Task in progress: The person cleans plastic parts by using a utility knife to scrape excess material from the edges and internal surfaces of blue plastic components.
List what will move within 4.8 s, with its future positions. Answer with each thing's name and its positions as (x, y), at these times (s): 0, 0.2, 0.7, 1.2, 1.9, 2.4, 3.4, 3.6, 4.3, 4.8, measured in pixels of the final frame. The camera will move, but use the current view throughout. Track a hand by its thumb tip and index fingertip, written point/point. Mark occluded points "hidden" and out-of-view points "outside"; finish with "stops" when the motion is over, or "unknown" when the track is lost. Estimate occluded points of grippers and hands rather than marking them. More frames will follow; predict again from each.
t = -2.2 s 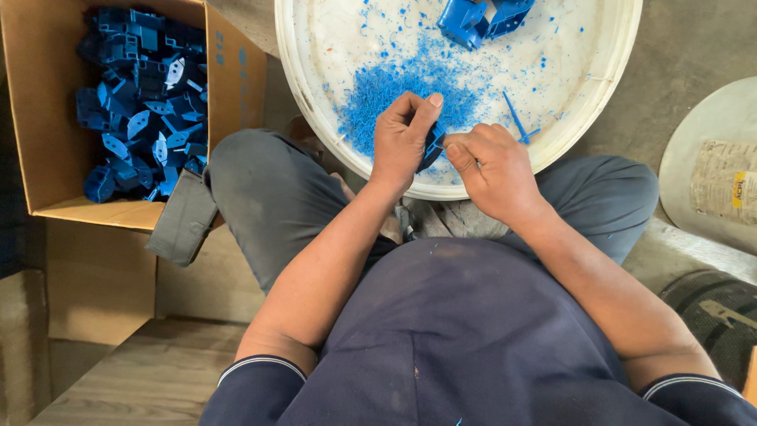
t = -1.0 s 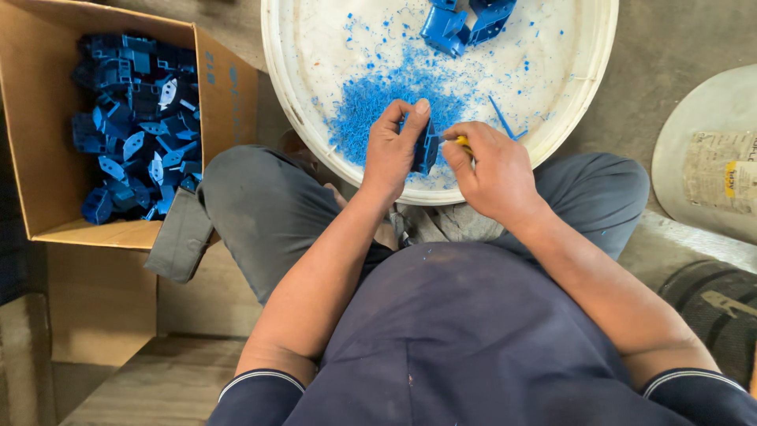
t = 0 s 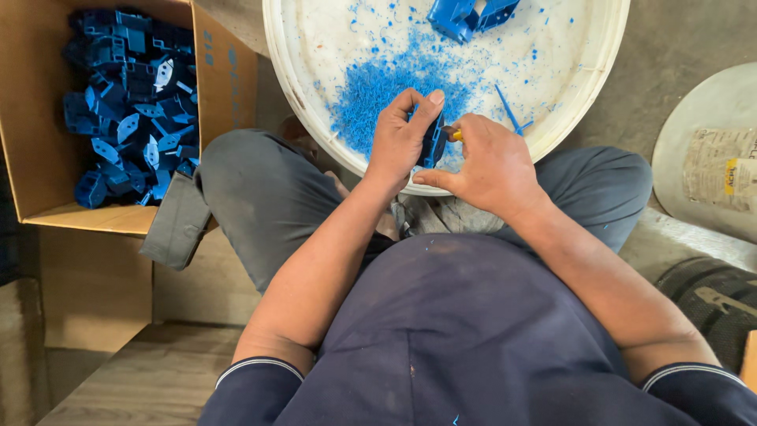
blue plastic housing part: (432, 140) (433, 138) (430, 139) (427, 136) (430, 134) (428, 130) (425, 124) (423, 115) (425, 117) (433, 128)
yellow utility knife: (455, 135) (454, 136) (448, 144) (445, 147) (448, 146) (448, 146) (453, 149) (462, 132) (455, 142) (460, 131)
left hand: (438, 95)/(431, 119) (438, 96)/(429, 119) (437, 96)/(427, 119) (432, 92)/(424, 116) (433, 87)/(425, 112) (431, 85)/(423, 111) (408, 79)/(411, 102) (394, 82)/(407, 91) (394, 81)/(410, 97) (428, 89)/(421, 102)
right hand: (418, 182)/(454, 137) (418, 182)/(454, 138) (419, 176)/(447, 148) (418, 173)/(448, 150) (418, 169)/(451, 148) (420, 165)/(453, 150) (419, 159)/(454, 156) (426, 146)/(459, 145) (426, 145)/(455, 153) (424, 163)/(454, 133)

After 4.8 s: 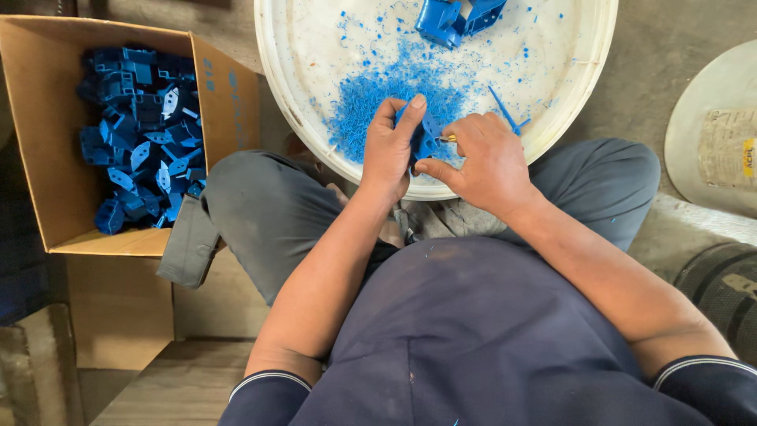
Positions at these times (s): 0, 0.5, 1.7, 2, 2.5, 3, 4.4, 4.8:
blue plastic housing part: (426, 136) (425, 135) (425, 129) (419, 128) (425, 135) (415, 127) (412, 107) (423, 91)
yellow utility knife: (451, 137) (449, 141) (460, 142) (450, 138) (451, 149) (473, 135) (479, 180) (460, 138)
left hand: (417, 99)/(412, 113) (420, 100)/(413, 115) (413, 101)/(416, 107) (400, 87)/(408, 118) (405, 88)/(412, 116) (390, 90)/(403, 107) (402, 76)/(392, 71) (429, 91)/(419, 89)
right hand: (419, 170)/(446, 140) (418, 166)/(450, 142) (426, 155)/(457, 150) (420, 165)/(454, 143) (421, 162)/(460, 160) (462, 154)/(467, 144) (471, 174)/(454, 164) (467, 164)/(456, 146)

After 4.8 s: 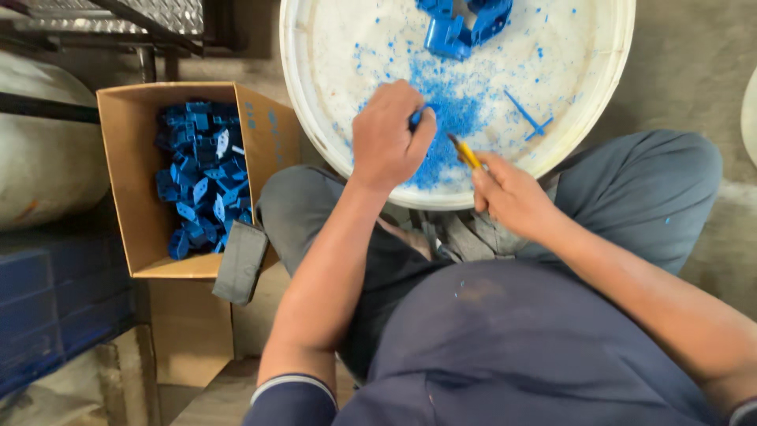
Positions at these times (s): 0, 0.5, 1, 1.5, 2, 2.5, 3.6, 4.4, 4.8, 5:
blue plastic housing part: (416, 118) (401, 122) (403, 128) (405, 122) (415, 109) (419, 120) (418, 124) (411, 113) (428, 121) (435, 111)
yellow utility knife: (468, 156) (429, 147) (419, 170) (427, 157) (447, 133) (436, 153) (438, 155) (458, 148) (465, 114) (472, 127)
left hand: (423, 118)/(412, 117) (395, 99)/(388, 99) (398, 104)/(392, 103) (398, 97)/(391, 91) (408, 80)/(401, 88) (416, 96)/(405, 105) (413, 101)/(401, 109) (405, 85)/(396, 99) (409, 80)/(428, 87) (459, 133)/(442, 70)
right hand: (476, 180)/(467, 165) (439, 165)/(436, 146) (431, 181)/(418, 175) (439, 173)/(433, 153) (454, 151)/(444, 140) (444, 168)/(432, 163) (449, 168)/(430, 167) (459, 162)/(462, 147) (453, 115)/(456, 129) (463, 109)/(468, 129)

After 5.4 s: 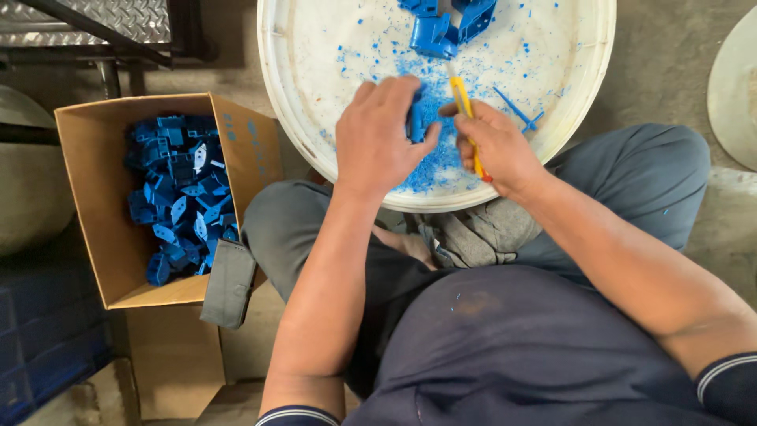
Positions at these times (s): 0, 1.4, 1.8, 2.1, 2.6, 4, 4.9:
blue plastic housing part: (420, 116) (430, 129) (431, 124) (428, 126) stops
yellow utility knife: (468, 122) (451, 148) (453, 142) (452, 137) (453, 127) (460, 141) (457, 142)
left hand: (433, 127)/(415, 85) (460, 169)/(451, 124) (464, 159)/(449, 115) (468, 152)/(446, 113) (474, 139)/(438, 100) (467, 168)/(447, 116) (466, 161)/(445, 117)
right hand: (458, 116)/(450, 116) (467, 156)/(463, 140) (467, 153)/(459, 136) (465, 150)/(459, 131) (476, 143)/(464, 123) (469, 150)/(468, 136) (464, 153)/(464, 138)

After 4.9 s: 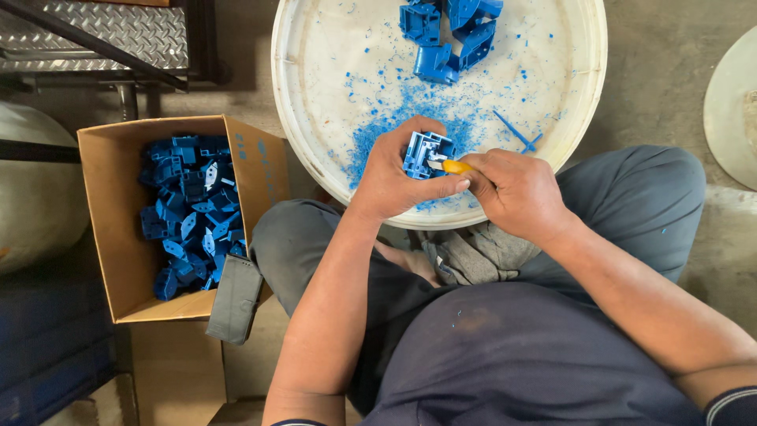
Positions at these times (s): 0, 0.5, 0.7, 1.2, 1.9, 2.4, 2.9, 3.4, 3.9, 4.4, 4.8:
blue plastic housing part: (428, 156) (428, 160) (424, 159) (423, 137) (429, 154) (432, 156) (431, 155) (434, 160) stops
yellow utility knife: (457, 167) (455, 170) (451, 170) (448, 144) (469, 160) (463, 158) (461, 158) (463, 158) (460, 150) (458, 150) (455, 155)
left hand: (465, 185)/(444, 144) (463, 189)/(445, 146) (456, 190)/(440, 148) (458, 160)/(437, 122) (459, 178)/(442, 133) (455, 180)/(446, 134) (455, 180)/(445, 134) (462, 178)/(443, 137) (475, 171)/(443, 134) stops
right hand: (463, 177)/(462, 162) (462, 179)/(460, 165) (470, 180)/(462, 168) (466, 154)/(459, 145) (479, 163)/(479, 159) (472, 162)/(474, 159) (469, 163)/(473, 159) (470, 165)/(467, 151) (481, 164)/(462, 134) (480, 162)/(474, 162) (476, 165)/(472, 163)

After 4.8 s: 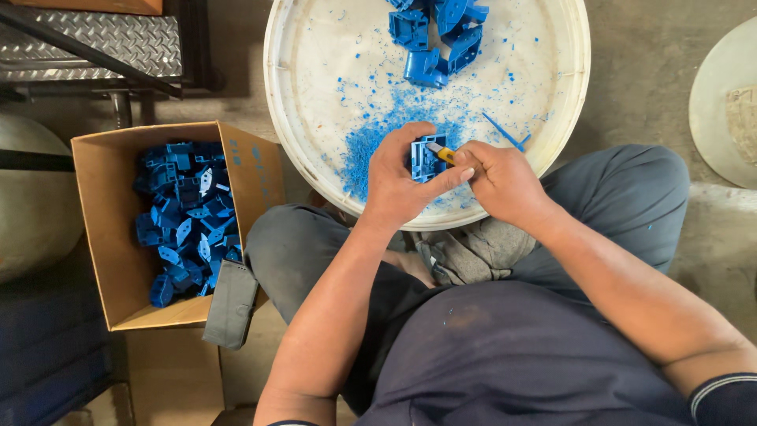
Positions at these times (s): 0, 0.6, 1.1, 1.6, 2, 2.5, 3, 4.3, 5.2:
yellow utility knife: (447, 155) (446, 155) (445, 154) (455, 157) (452, 157) (451, 159) (448, 159) (457, 174) (454, 170)
left hand: (465, 174)/(431, 131) (466, 172)/(432, 133) (463, 168)/(434, 132) (463, 177)/(435, 138) (462, 175)/(434, 138) (462, 173)/(434, 137) (462, 176)/(435, 135) (455, 199)/(445, 153) (455, 189)/(442, 149)
right hand: (468, 164)/(464, 162) (470, 168)/(460, 163) (463, 171)/(453, 163) (469, 173)/(455, 152) (469, 171)/(454, 152) (469, 171)/(452, 152) (466, 174)/(451, 157) (457, 184)/(457, 164) (460, 180)/(453, 166)

